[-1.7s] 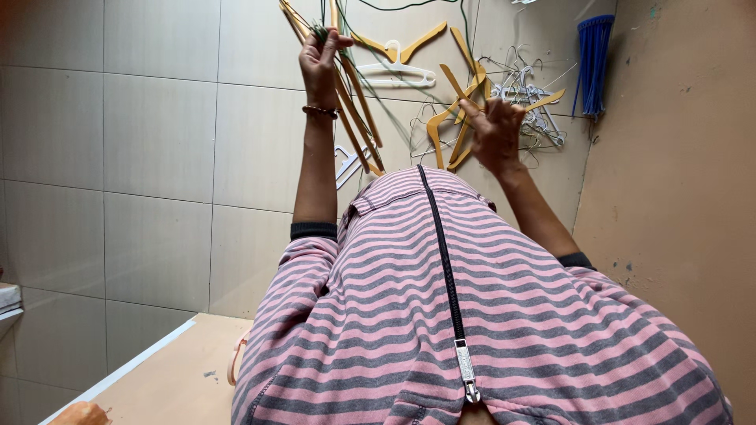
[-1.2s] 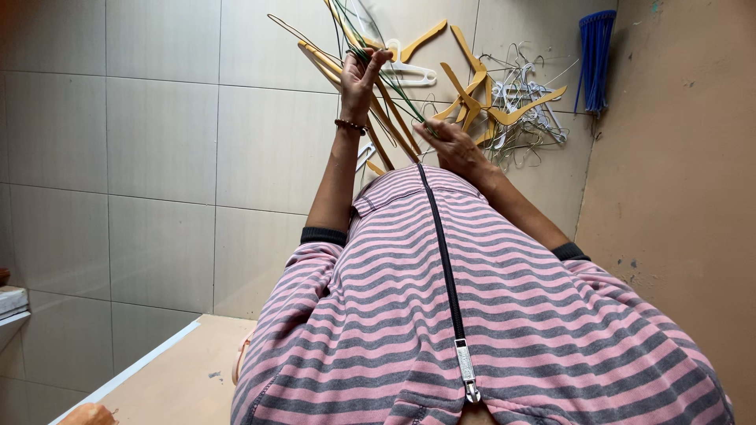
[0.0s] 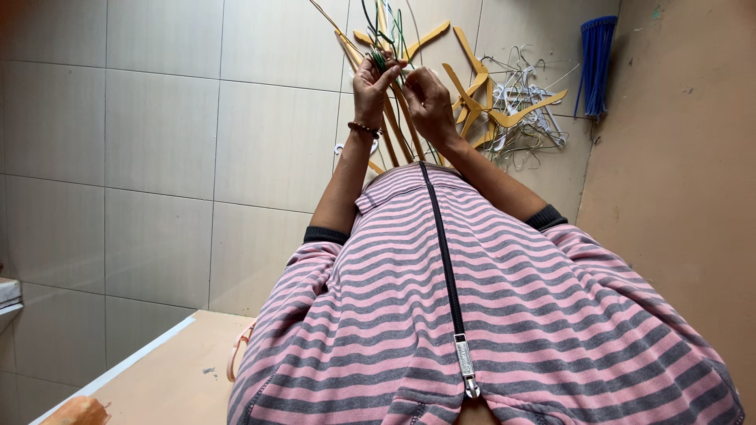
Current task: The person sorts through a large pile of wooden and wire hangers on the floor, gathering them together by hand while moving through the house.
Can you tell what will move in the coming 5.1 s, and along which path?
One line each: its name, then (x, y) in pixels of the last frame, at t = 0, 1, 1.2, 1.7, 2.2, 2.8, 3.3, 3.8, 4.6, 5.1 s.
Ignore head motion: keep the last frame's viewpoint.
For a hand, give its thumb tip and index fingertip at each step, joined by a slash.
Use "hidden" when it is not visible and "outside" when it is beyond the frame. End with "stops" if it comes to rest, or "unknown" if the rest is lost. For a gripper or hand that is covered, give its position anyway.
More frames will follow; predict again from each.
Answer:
bundle of wooden and wire hangers: (390, 77) (394, 81) (391, 80) (396, 81) (372, 87) (389, 85) (364, 85) (342, 75) (381, 84) (369, 100)
white wire hanger: hidden hidden hidden hidden (450, 42) (409, 73) (441, 54) (555, 68) (407, 72) hidden
left hand: (392, 67)/(386, 52) (394, 71)/(393, 65) (392, 71)/(390, 64) (399, 73)/(396, 66) (362, 63)/(368, 65) (375, 58)/(383, 54) (348, 57)/(354, 58) (331, 41)/(337, 45) (385, 67)/(392, 63) (364, 74)/(371, 73)
right hand: (406, 87)/(410, 89) (447, 14)/outside (496, 17)/outside (404, 62)/(421, 49) (455, 33)/(454, 24) (406, 81)/(401, 80) (457, 66)/(452, 59) (499, 45)/(494, 53) (402, 78)/(398, 73) (492, 85)/(498, 71)

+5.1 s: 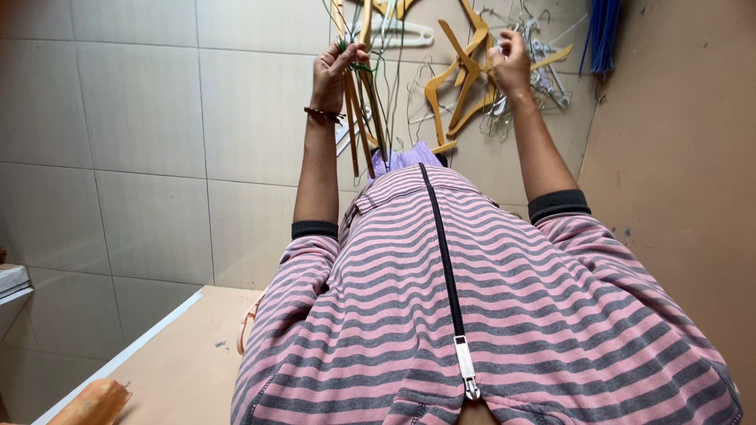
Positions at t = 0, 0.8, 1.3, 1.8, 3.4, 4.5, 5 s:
bundle of wooden and wire hangers: (359, 77) (374, 63) (359, 53) (351, 68) (370, 76) (363, 83) (352, 79)
left hand: (352, 48)/(359, 46) (357, 51)/(365, 55) (337, 43)/(346, 49) (337, 75)/(347, 77) (356, 88)/(363, 88) (353, 94)/(357, 93) (347, 88)/(350, 88)
right hand: (492, 51)/(499, 34) (517, 118)/(516, 117) (495, 123)/(493, 123) (458, 104)/(456, 105) unknown

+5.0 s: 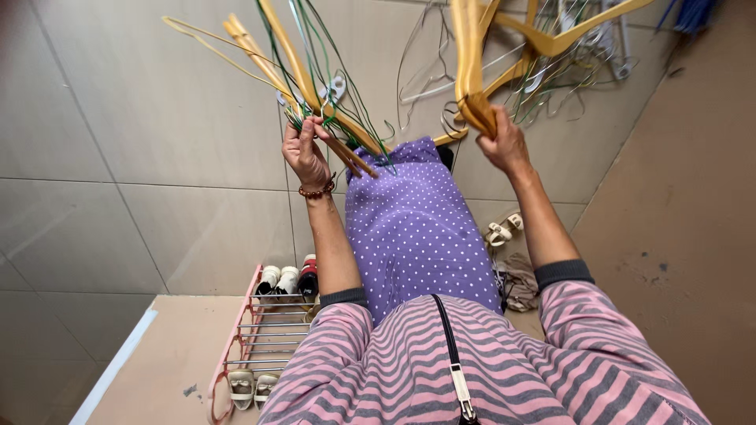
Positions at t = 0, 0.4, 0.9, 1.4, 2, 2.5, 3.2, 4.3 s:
bundle of wooden and wire hangers: (313, 104) (263, 161) outside outside (401, 302) (456, 288) (495, 350) outside
pair of wooden hangers: (472, 83) (591, 168) (577, 283) (512, 270) (468, 297) (495, 296) (544, 362) (279, 424)
left hand: (306, 124)/(311, 119) (256, 170)/(265, 164) outside outside (402, 285)/(409, 253) (440, 362)/(457, 318) outside/(531, 406) outside
right hand: (482, 132)/(490, 107) (575, 166)/(564, 150) (656, 224)/(627, 248) (567, 238)/(530, 249) (462, 293)/(520, 264) (438, 298)/(441, 225) (508, 329)/(449, 253) (318, 332)/(254, 229)

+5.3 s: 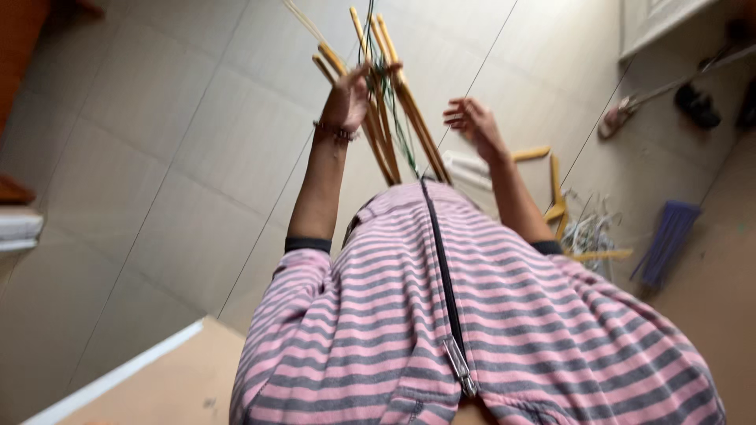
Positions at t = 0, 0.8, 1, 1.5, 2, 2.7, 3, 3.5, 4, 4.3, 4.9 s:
bundle of wooden and wire hangers: (387, 94) outside outside outside outside outside outside outside outside outside outside
pair of wooden hangers: (404, 89) outside outside outside outside outside outside outside outside outside outside
left hand: (365, 53)/(388, 56) outside outside outside outside outside outside outside outside outside outside
right hand: (461, 95)/(448, 98) outside outside outside outside outside outside outside outside outside outside

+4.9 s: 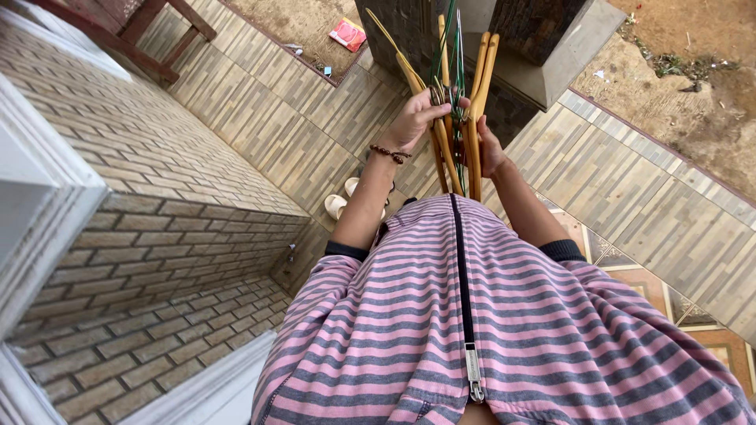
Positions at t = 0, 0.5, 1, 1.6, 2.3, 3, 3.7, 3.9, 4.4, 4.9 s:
bundle of wooden and wire hangers: (451, 118) (432, 24) outside outside outside outside outside outside outside outside
pair of wooden hangers: (474, 116) (450, 13) outside outside outside outside outside outside outside outside
left hand: (448, 106)/(457, 92) outside outside outside outside outside outside outside outside outside
right hand: (487, 117)/(453, 126) (468, 28)/(435, 35) outside outside outside outside outside outside outside outside

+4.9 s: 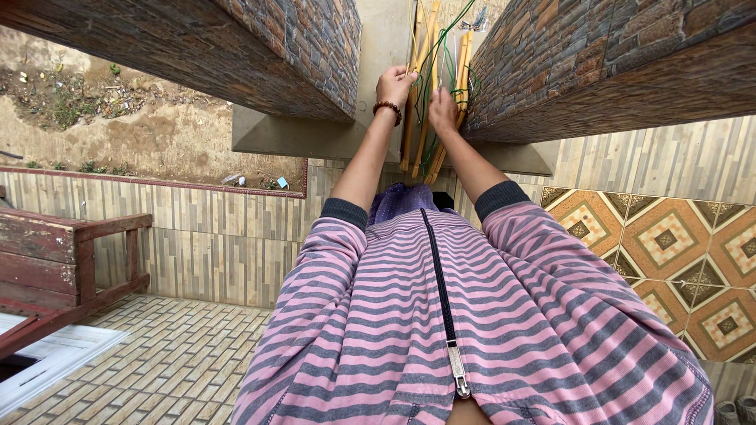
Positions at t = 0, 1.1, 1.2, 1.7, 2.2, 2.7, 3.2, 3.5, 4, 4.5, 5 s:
pair of wooden hangers: (458, 104) (458, 104) (458, 104) (457, 101) (451, 118) (451, 118) (451, 118) hidden hidden hidden hidden
left hand: (418, 69)/(413, 64) (419, 82)/(421, 61) (419, 84)/(422, 63) (418, 100)/(414, 69) (409, 96)/(410, 75) (531, 203)/(541, 194) (656, 329)/(662, 324) (692, 374)/(694, 374) outside outside outside
right hand: (430, 84)/(430, 91) (442, 85)/(443, 79) (447, 83)/(446, 82) (450, 90)/(465, 76) (468, 139)/(469, 121) (574, 229)/(576, 219) (654, 381)/(656, 375) outside outside outside outside

